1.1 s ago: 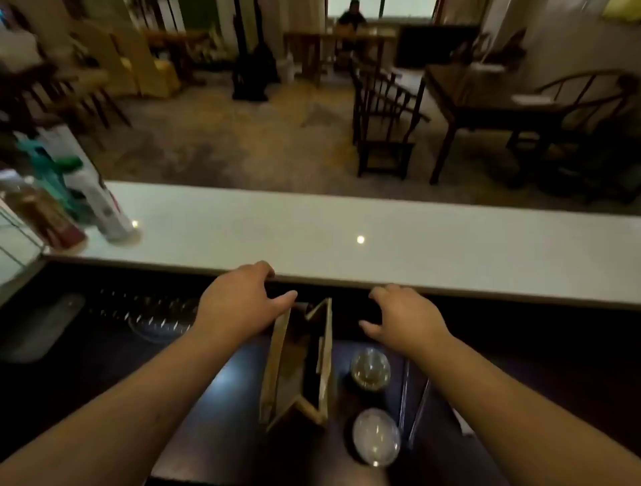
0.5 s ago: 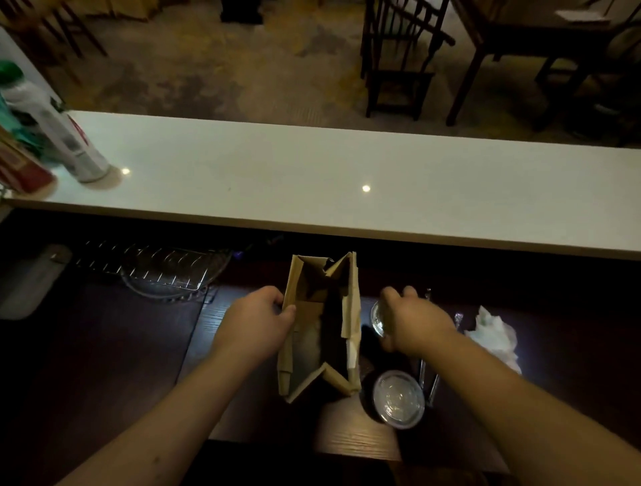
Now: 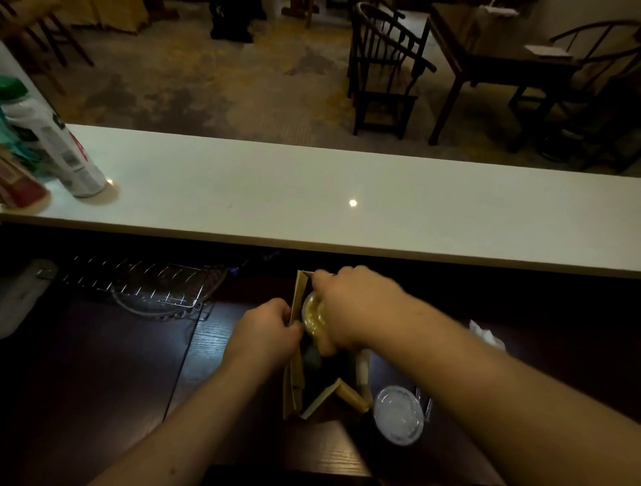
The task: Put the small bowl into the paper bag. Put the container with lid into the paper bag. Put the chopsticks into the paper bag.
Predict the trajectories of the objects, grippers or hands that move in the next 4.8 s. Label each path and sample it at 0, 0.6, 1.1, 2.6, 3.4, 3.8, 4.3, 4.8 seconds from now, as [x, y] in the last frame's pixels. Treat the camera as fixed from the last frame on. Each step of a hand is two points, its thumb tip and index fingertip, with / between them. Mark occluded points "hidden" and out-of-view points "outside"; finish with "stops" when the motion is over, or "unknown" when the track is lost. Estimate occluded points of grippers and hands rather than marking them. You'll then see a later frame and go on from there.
round plastic container with lid: [399, 415] [394, 414] [391, 414] [304, 365] [325, 380] stops
pair of metal chopsticks: [425, 403] [425, 403] [425, 403] [425, 403] [433, 367] [411, 363] [319, 310] [319, 364]
left hand: [297, 322]/[287, 326] [298, 328]/[291, 331] [294, 330]/[286, 336] [285, 337]/[277, 351] [294, 342]/[292, 348] [292, 339]/[289, 346] [291, 334]/[284, 339] [297, 343]/[289, 345]
right hand: [322, 353]/[320, 285] [308, 326]/[310, 307] [387, 452]/[380, 376] [309, 389]/[313, 335] [423, 349]/[444, 366] [407, 365]/[413, 367] [311, 331]/[318, 330] [397, 301]/[403, 297]

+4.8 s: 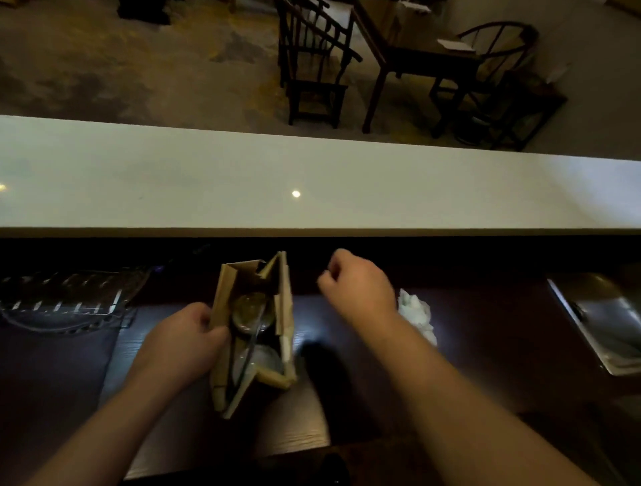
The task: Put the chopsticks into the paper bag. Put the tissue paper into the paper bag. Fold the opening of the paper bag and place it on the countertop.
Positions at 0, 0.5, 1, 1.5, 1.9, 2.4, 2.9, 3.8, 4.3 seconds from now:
brown paper bag: [254, 334] [257, 333] [245, 340] [255, 333] [249, 343] [259, 342] [258, 349] [259, 344] [273, 257]
small glass bowl: [252, 313] [252, 313] [269, 320] [285, 328] hidden hidden hidden hidden hidden
crumpled white tissue paper: [418, 317] [372, 311] [252, 345] [243, 345] [238, 352] hidden hidden hidden hidden
left hand: [223, 331]/[215, 334] [226, 329]/[225, 328] [227, 363]/[213, 358] [205, 302]/[219, 264] [219, 319]/[242, 279] [229, 341]/[220, 325] [217, 351]/[222, 329] [200, 326]/[186, 335] [176, 202]/[178, 206]
right hand: [322, 275]/[328, 271] [368, 308]/[375, 306] [236, 303]/[234, 259] [317, 312]/[324, 305] [269, 293]/[265, 283] [268, 293]/[260, 291] [275, 315]/[269, 309] [301, 301]/[306, 307] [338, 197]/[338, 203]

